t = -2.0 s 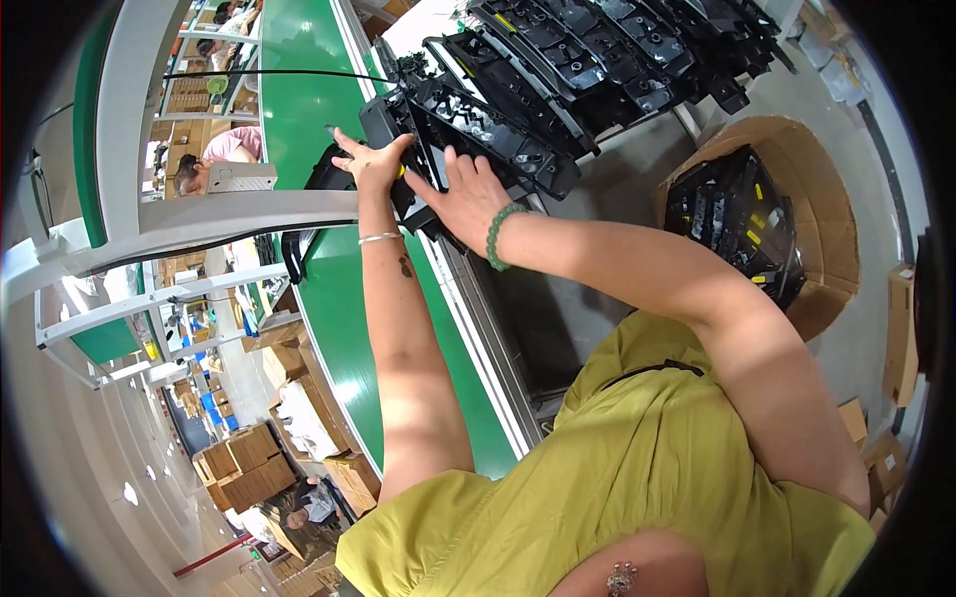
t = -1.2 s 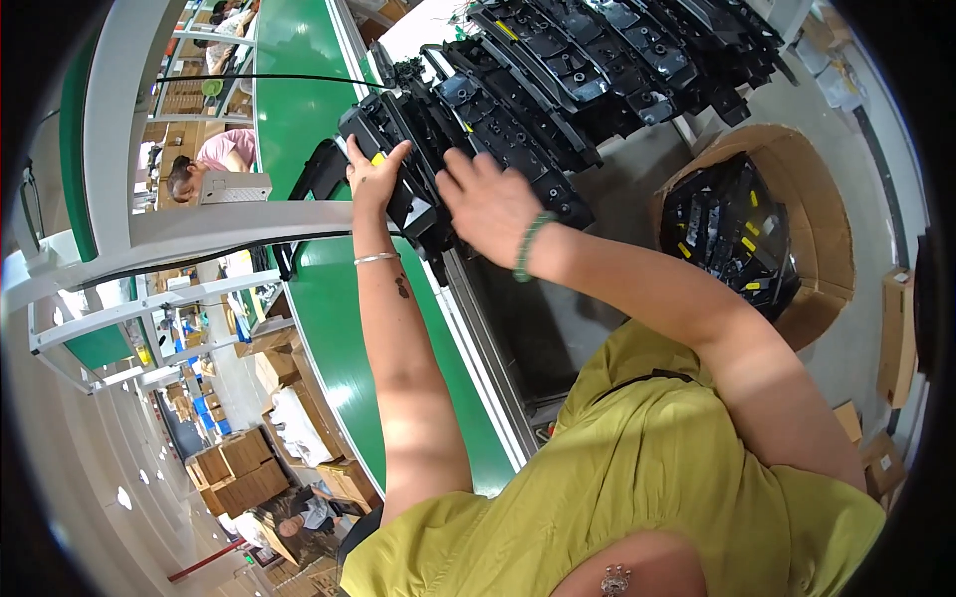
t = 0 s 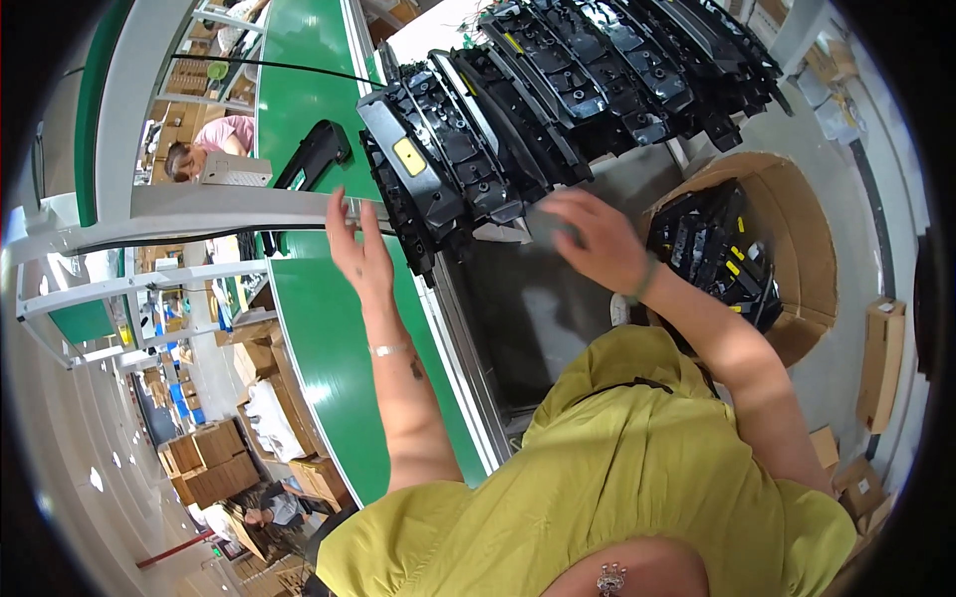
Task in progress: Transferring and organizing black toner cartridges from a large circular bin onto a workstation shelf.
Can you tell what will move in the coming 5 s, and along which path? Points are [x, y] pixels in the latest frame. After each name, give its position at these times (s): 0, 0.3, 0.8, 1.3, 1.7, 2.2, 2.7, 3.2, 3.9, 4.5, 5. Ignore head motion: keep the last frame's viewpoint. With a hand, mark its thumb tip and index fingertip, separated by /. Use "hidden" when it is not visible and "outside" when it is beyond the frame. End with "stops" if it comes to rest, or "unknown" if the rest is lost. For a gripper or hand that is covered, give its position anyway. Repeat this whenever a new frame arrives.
bunch of black cartridges: hidden hidden hidden [684, 259] [674, 266] [670, 272] [672, 269] [679, 260] [720, 217] [718, 213] [725, 227]
left hand: [372, 208]/[343, 192] [452, 224]/[416, 204] [696, 292]/[685, 286] [655, 261]/[631, 263] [652, 276]/[630, 260] [660, 285]/[637, 286] [666, 283]/[655, 273] [675, 260]/[668, 254] [714, 220]/[704, 193] [721, 185]/[706, 182] [727, 216]/[723, 221]
right hand: [566, 231]/[553, 210] [703, 324]/[699, 314] [714, 348]/[711, 342] [689, 272]/[707, 268] [684, 280]/[701, 272] [684, 271]/[703, 266] [701, 263]/[710, 254] [681, 255]/[688, 253] [715, 225]/[732, 235] [722, 216]/[727, 218] [736, 225]/[725, 224]

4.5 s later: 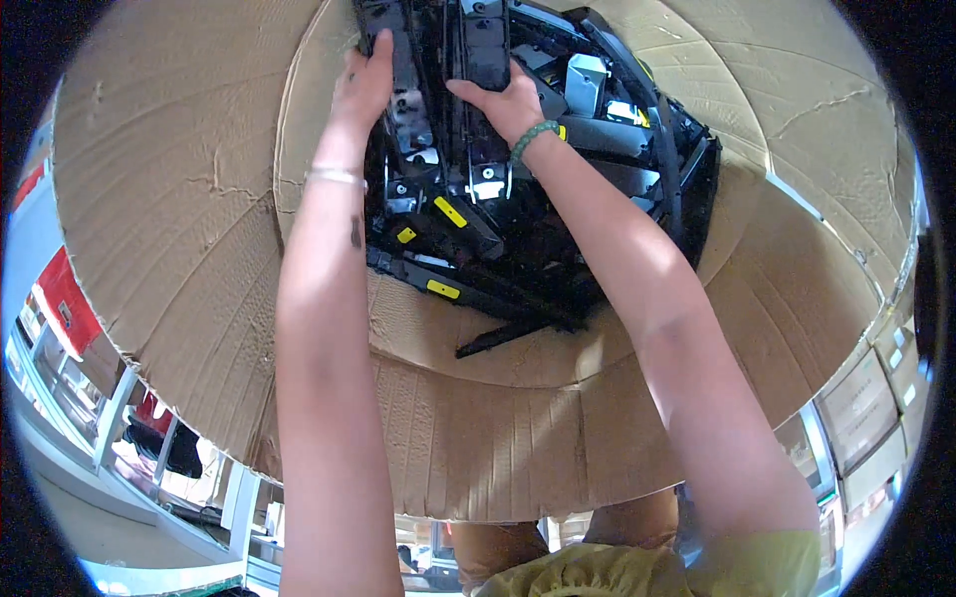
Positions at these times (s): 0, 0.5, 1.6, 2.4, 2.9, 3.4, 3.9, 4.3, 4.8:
bunch of black cartridges: [441, 90] [472, 122] outside outside [168, 596] hidden hidden hidden hidden
bunch of black cartridges: hidden hidden hidden hidden hidden hidden [535, 323] [533, 303] [674, 199]
left hand: [389, 36]/[373, 51] [455, 90]/[467, 92] outside outside/[149, 585] [158, 595]/[142, 582] outside [514, 327]/[506, 342] [505, 294]/[501, 310] [642, 212]/[625, 194]
right hand: [454, 87]/[479, 66] [491, 95]/[473, 100] outside outside/[107, 562] unknown

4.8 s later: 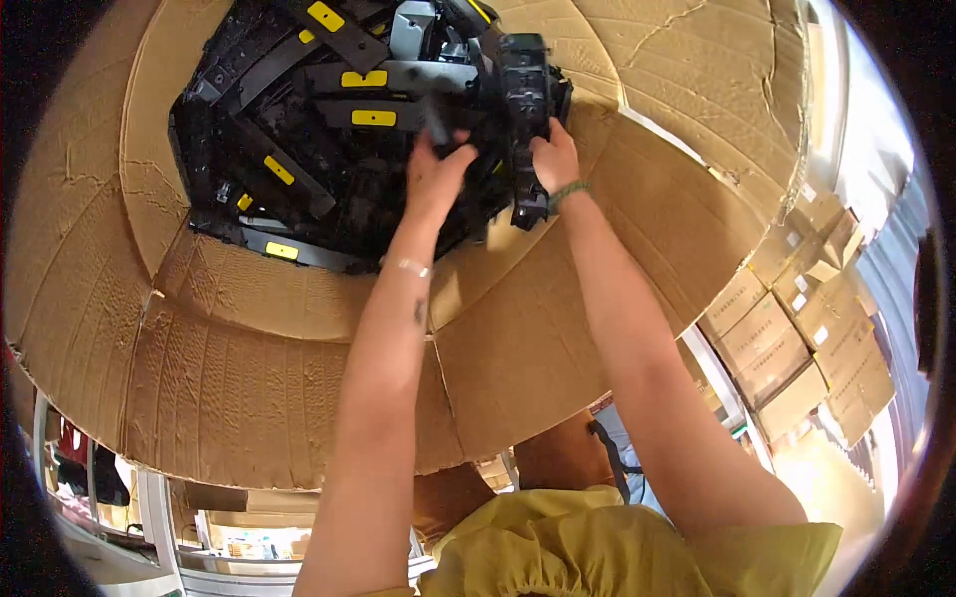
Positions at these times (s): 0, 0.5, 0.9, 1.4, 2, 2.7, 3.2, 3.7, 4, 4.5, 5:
bunch of black cartridges: [500, 134] [408, 145] [372, 115] [358, 162] [336, 64] [395, 107] [409, 120] [397, 134] [385, 158] [416, 231] [450, 574]
left hand: [460, 150]/[444, 135] [444, 156]/[429, 140] [370, 115]/[377, 106] [377, 164]/[377, 151] [256, 11]/[276, 1] [393, 127]/[369, 108] [398, 105]/[374, 79] [393, 142]/[367, 101] [384, 205]/[370, 163] [427, 301]/[419, 266] outside/[403, 557]
right hand: [519, 140]/[521, 123] [482, 146]/[460, 112] [391, 111]/[399, 56] [397, 188]/[390, 129] [277, 16]/outside [385, 149]/[413, 107] [423, 109]/[431, 89] [409, 136]/[406, 117] [425, 191]/[408, 134] [456, 299]/[449, 195] outside

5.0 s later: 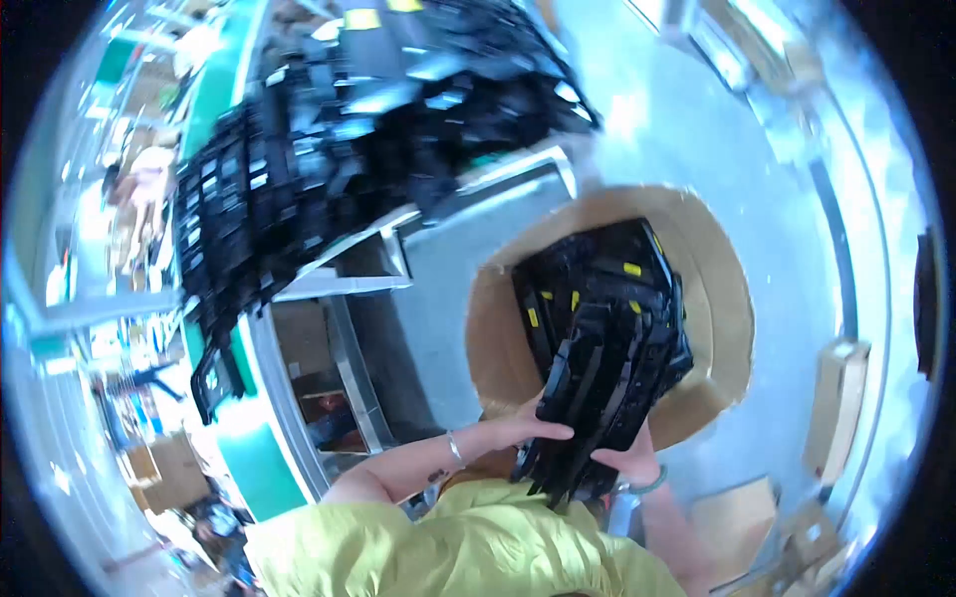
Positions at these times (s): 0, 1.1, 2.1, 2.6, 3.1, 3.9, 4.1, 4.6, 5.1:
bunch of black cartridges: [597, 396] [292, 105] [264, 143] [240, 156] [251, 151] stops
bunch of black yellow-labeled cartridges: hidden hidden hidden hidden hidden [644, 358] [640, 359] [651, 347] [669, 336]
left hand: [572, 435]/[576, 388] [257, 93]/[252, 96] [254, 103]/[255, 104] [211, 98]/[206, 105] [248, 86]/[249, 89] [630, 357]/[635, 329] [625, 353]/[632, 316] [630, 357]/[636, 322] [627, 307]/[623, 290]
right hand: [592, 456]/[620, 384] [305, 67]/[375, 8] [414, 76]/[411, 25] [653, 388]/[655, 377] [611, 418]/[619, 402] [648, 359]/[660, 383] [641, 355]/[661, 376] [649, 346]/[674, 355] [654, 333]/[684, 337]

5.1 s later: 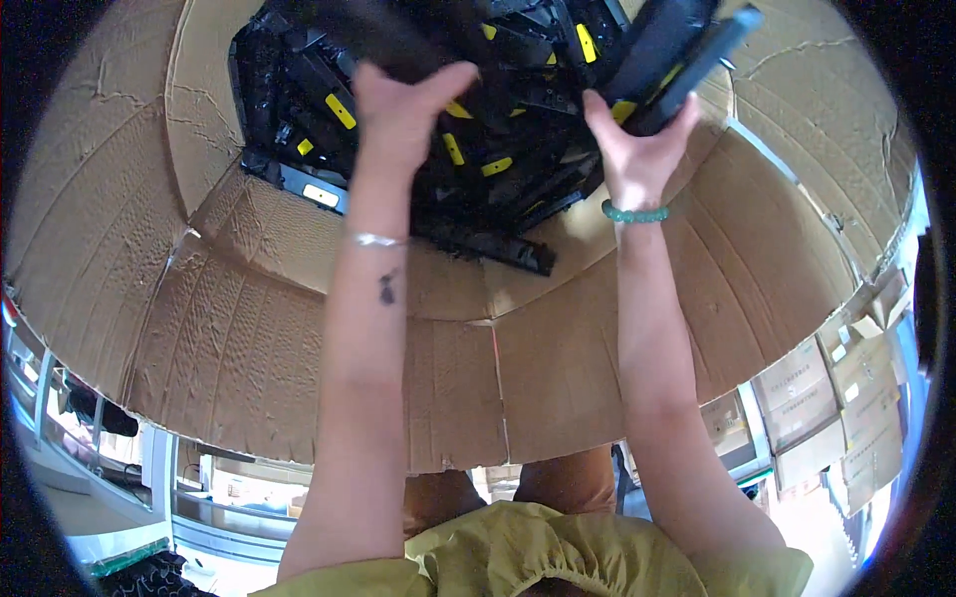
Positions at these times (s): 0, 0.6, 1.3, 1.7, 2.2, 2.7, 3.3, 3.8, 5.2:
bunch of black yellow-labeled cartridges: [627, 90] [422, 138] [479, 143] [307, 122] [334, 138] [326, 236] hidden hidden hidden
left hand: [468, 73]/[433, 41] [430, 153]/[378, 132] [470, 160]/[436, 128] [291, 128]/[289, 121] [292, 142]/[314, 134] [363, 354]/[330, 241] unknown
right hand: [582, 97]/[661, 73] [437, 162]/[474, 106] [471, 163]/[481, 120] [300, 133]/[343, 65] [314, 138]/[337, 106] [437, 377]/[396, 148] unknown

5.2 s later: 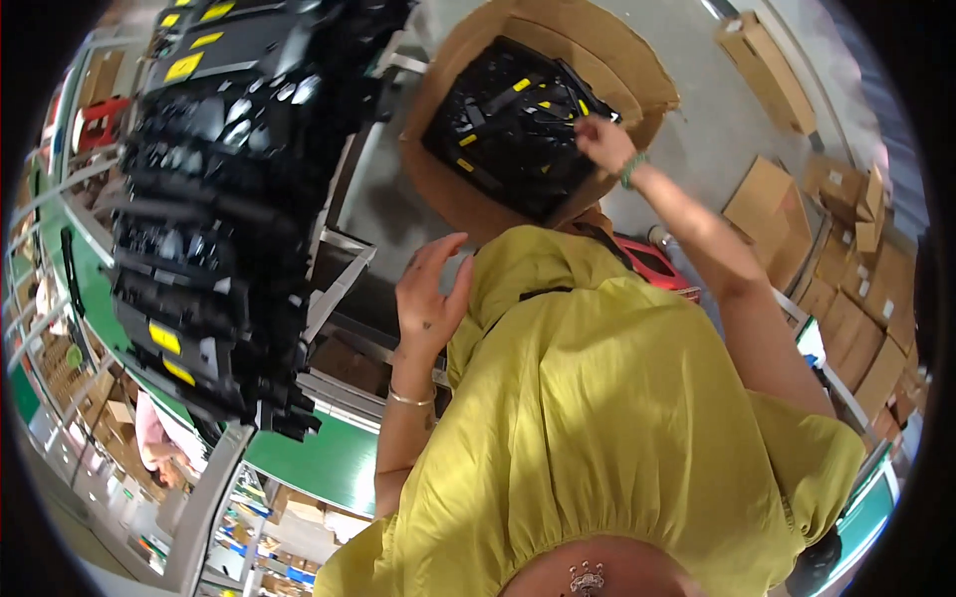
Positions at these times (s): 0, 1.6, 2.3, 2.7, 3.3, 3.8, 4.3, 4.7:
bunch of black yellow-labeled cartridges: hidden [546, 103] [522, 106] [525, 120] [536, 159] [545, 168] [533, 161] [538, 157]
left hand: [461, 265]/[452, 242] [528, 103]/[520, 90] [519, 98]/[507, 87] [528, 130]/[527, 122] [544, 172]/[540, 170] [541, 174]/[537, 177] [528, 173]/[515, 171] [535, 176]/[506, 173]
right hand: [572, 141]/[572, 130] [558, 132]/[570, 124] [526, 102]/[518, 101] [538, 119]/[537, 108] [551, 165]/[550, 158] [553, 165]/[553, 162] [552, 147]/[568, 143] [556, 157]/[577, 150]

